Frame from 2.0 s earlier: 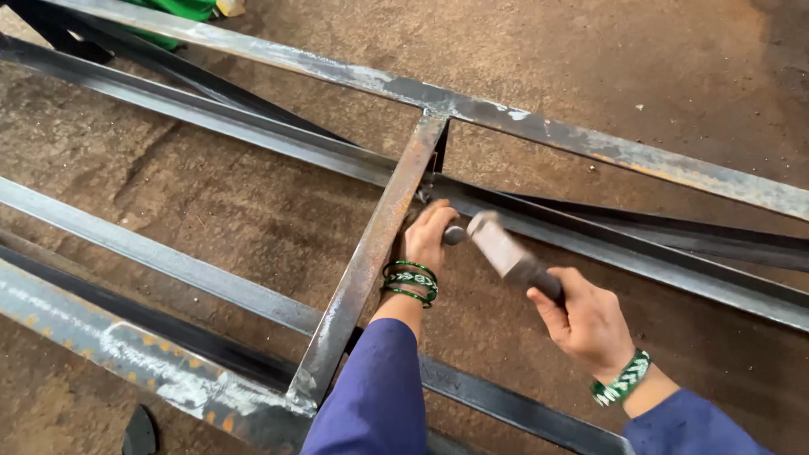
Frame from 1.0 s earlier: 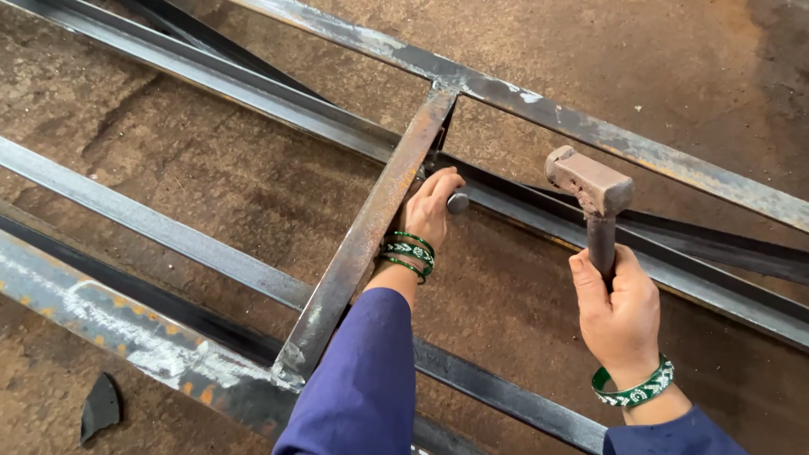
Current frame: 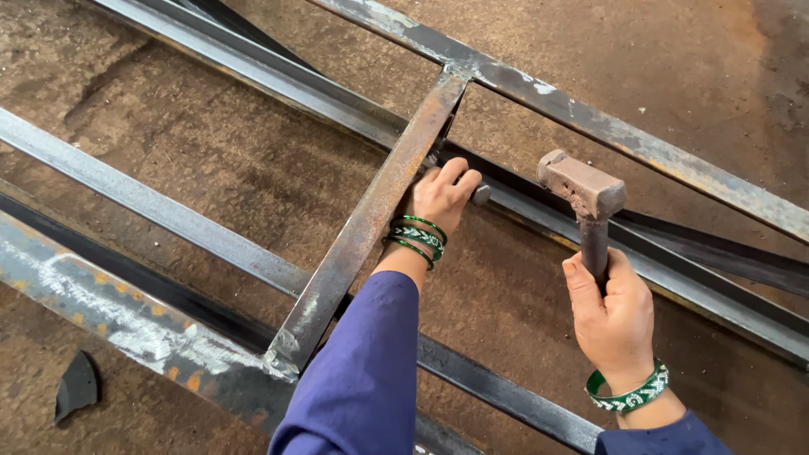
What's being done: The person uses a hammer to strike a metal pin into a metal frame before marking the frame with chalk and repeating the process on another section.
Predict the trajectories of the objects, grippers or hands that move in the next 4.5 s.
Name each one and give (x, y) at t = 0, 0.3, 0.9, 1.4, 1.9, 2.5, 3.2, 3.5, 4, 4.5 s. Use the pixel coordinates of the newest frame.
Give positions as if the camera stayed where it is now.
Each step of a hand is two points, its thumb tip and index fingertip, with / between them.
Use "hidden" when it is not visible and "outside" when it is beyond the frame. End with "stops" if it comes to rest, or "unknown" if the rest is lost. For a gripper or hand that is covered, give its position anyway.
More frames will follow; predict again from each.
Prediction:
small rusty sledge hammer: (592, 225) (590, 226) (587, 221) (592, 219) (591, 221) (586, 219) (587, 220) (569, 225) (543, 241) (591, 219)
short fluted steel punch: (455, 178) (458, 176) (436, 120) (463, 194) (458, 196) (472, 199) (461, 169) (455, 162) (457, 165) (462, 189)
left hand: (466, 184)/(474, 180) (467, 184)/(480, 175) (449, 139)/(448, 110) (467, 206)/(478, 203) (479, 218)/(485, 214) (485, 215)/(489, 212) (463, 172)/(483, 160) (454, 168)/(474, 156) (453, 169)/(476, 160) (476, 212)/(480, 207)
right hand: (568, 262)/(577, 265) (566, 262)/(575, 266) (564, 257)/(570, 262) (566, 255)/(570, 265) (566, 255)/(569, 265) (562, 256)/(566, 265) (562, 255)/(565, 263) (556, 256)/(562, 256) (529, 264)/(545, 255) (571, 251)/(570, 261)

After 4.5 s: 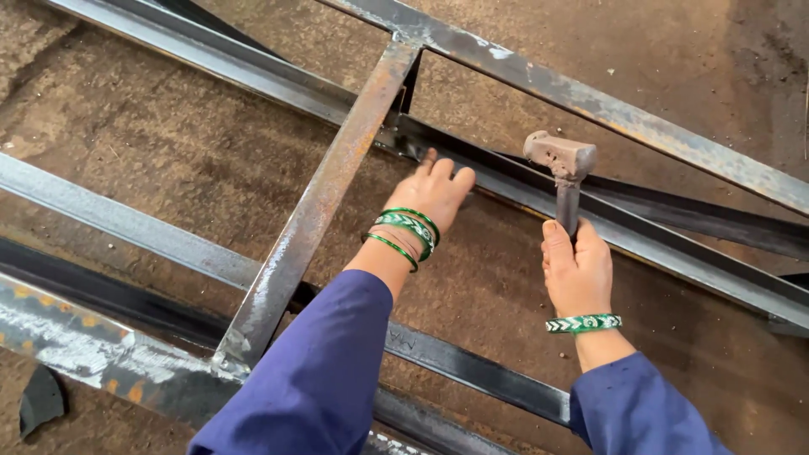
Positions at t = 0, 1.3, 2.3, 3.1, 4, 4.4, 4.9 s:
small rusty sledge hammer: (568, 190) (500, 214) (580, 237) (551, 231) (507, 186) (580, 224) (564, 212)
short fluted steel punch: (436, 167) (430, 153) (436, 149) (425, 142) (421, 139) (446, 173) (439, 166)
left hand: (452, 190)/(455, 184) (445, 157)/(453, 154) (444, 155)/(455, 147) (432, 148)/(446, 136) (422, 152)/(436, 143) (475, 198)/(478, 189) (460, 183)/(463, 177)
right hand: (548, 224)/(549, 234) (498, 247)/(512, 242) (553, 262)/(554, 243) (518, 239)/(522, 241) (495, 233)/(501, 248) (557, 243)/(544, 263) (544, 236)/(532, 257)

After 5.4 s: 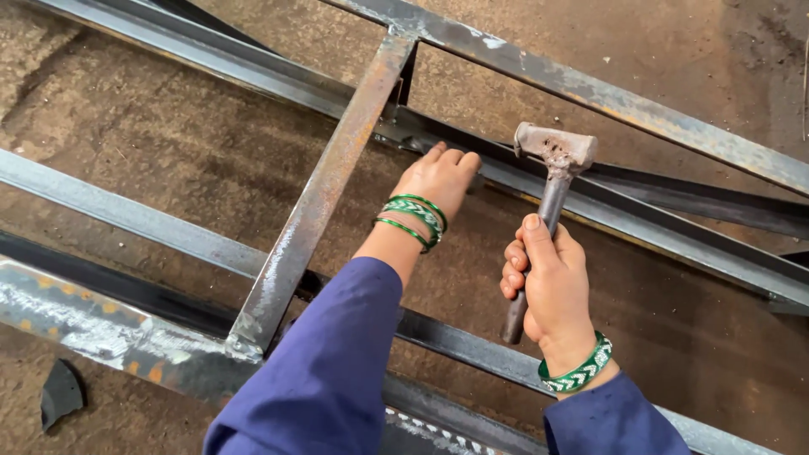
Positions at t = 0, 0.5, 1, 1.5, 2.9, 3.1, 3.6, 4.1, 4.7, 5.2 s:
small rusty sledge hammer: (554, 192) (569, 203) (559, 208) (524, 203) (565, 187) (488, 185) (592, 174) (486, 190) (590, 212) (565, 172)
short fluted steel punch: (444, 163) (438, 155) (437, 154) (432, 155) (423, 134) (425, 138) (431, 156) (414, 138) (420, 136) (427, 157)
left hand: (460, 175)/(468, 164) (456, 161)/(453, 170) (457, 161)/(460, 163) (449, 165)/(452, 162) (426, 146)/(440, 136) (434, 146)/(444, 139) (448, 164)/(449, 163) (431, 144)/(438, 139) (422, 140)/(431, 133) (447, 167)/(451, 165)
right hand: (533, 218)/(522, 238) (549, 237)/(540, 253) (540, 234)/(531, 250) (524, 230)/(505, 253) (543, 235)/(529, 232) (479, 217)/(502, 218) (571, 200)/(555, 216) (490, 221)/(496, 230) (548, 241)/(534, 242) (547, 198)/(534, 215)

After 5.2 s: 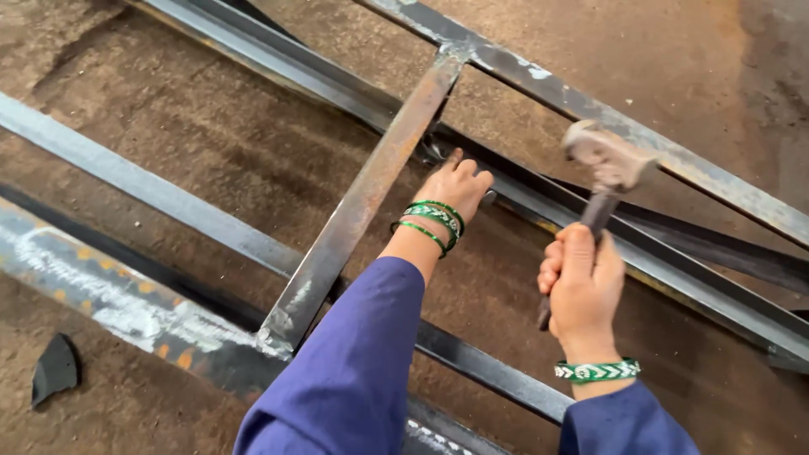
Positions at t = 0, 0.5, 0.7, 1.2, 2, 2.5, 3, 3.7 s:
small rusty sledge hammer: (600, 202) (577, 206) (572, 206) (559, 204) (553, 206) (553, 207) (546, 206) (534, 212)
short fluted steel punch: (459, 173) (457, 170) (456, 170) (450, 177) hidden hidden hidden (315, 206)
left hand: (475, 185)/(480, 184) (472, 178)/(473, 179) (466, 174)/(473, 173) (466, 181)/(466, 179) (471, 158)/(472, 160) (461, 137)/(468, 138) (473, 153)/(480, 149) (451, 242)/(447, 223)
right hand: (581, 226)/(564, 241) (559, 231)/(545, 245) (553, 231)/(541, 245) (541, 230)/(531, 244) (538, 234)/(529, 249) (538, 231)/(533, 254) (532, 232)/(530, 257) (522, 238)/(518, 260)

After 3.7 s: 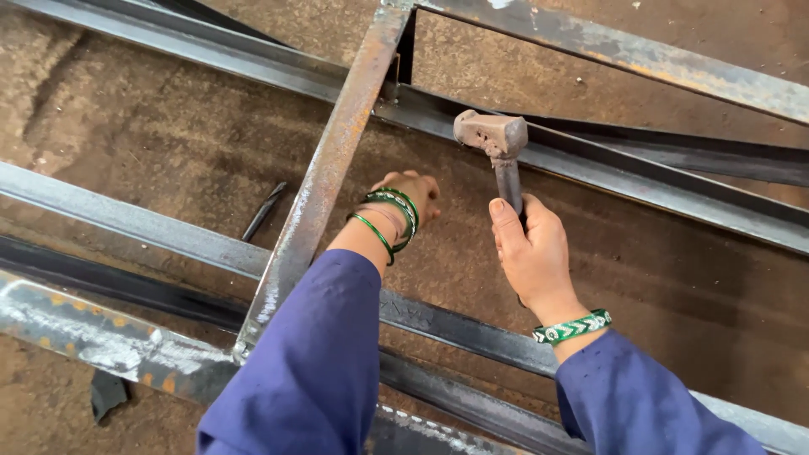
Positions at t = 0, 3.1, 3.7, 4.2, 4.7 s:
small rusty sledge hammer: (504, 169) hidden (516, 349) (518, 359) (523, 349)
long steel chisel with round head: hidden (395, 212) (420, 153) (418, 129) (414, 126)
left hand: (436, 211)/(431, 191) (377, 217)/(369, 219) (399, 168)/(384, 150) (394, 144)/(400, 119) (395, 139)/(398, 118)

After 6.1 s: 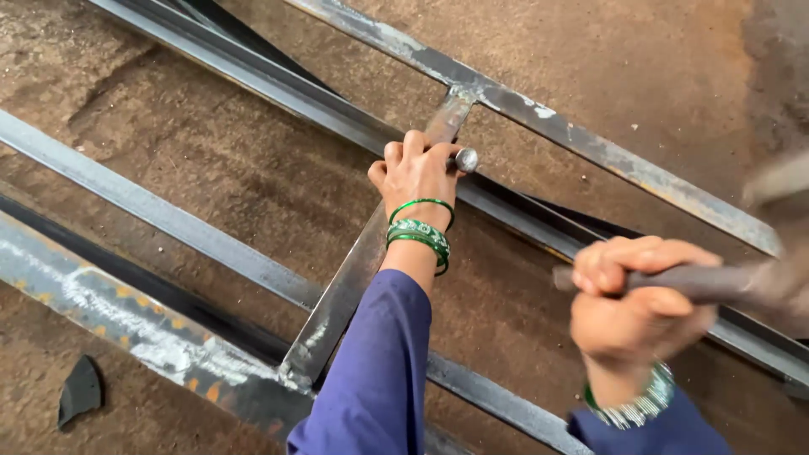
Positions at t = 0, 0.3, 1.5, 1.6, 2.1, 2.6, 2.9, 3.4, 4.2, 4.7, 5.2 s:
small rusty sledge hammer: (740, 283) (598, 157) (554, 253) (564, 250) (568, 246) (561, 245) (551, 249) (524, 252) (731, 271) (731, 275) (553, 185)
long steel chisel with round head: (449, 161) (452, 153) (429, 133) (427, 131) (447, 155) (446, 157) (447, 154) (447, 152) (448, 157) (453, 150) (461, 152)
left hand: (459, 169)/(458, 153) (457, 170)/(457, 149) (442, 130)/(419, 118) (438, 126)/(416, 112) (450, 160)/(450, 142) (444, 169)/(450, 149) (445, 169)/(448, 149) (447, 167)/(447, 147) (454, 161)/(448, 150) (456, 164)/(452, 151) (461, 164)/(456, 150)
right hand: (613, 269)/(593, 250) (583, 216)/(573, 226) (541, 287)/(528, 303) (548, 278)/(535, 295) (554, 270)/(537, 288) (548, 272)/(532, 290) (540, 273)/(524, 292) (521, 277)/(509, 298) (609, 259)/(592, 249) (596, 235)/(588, 259) (555, 222)/(546, 225)

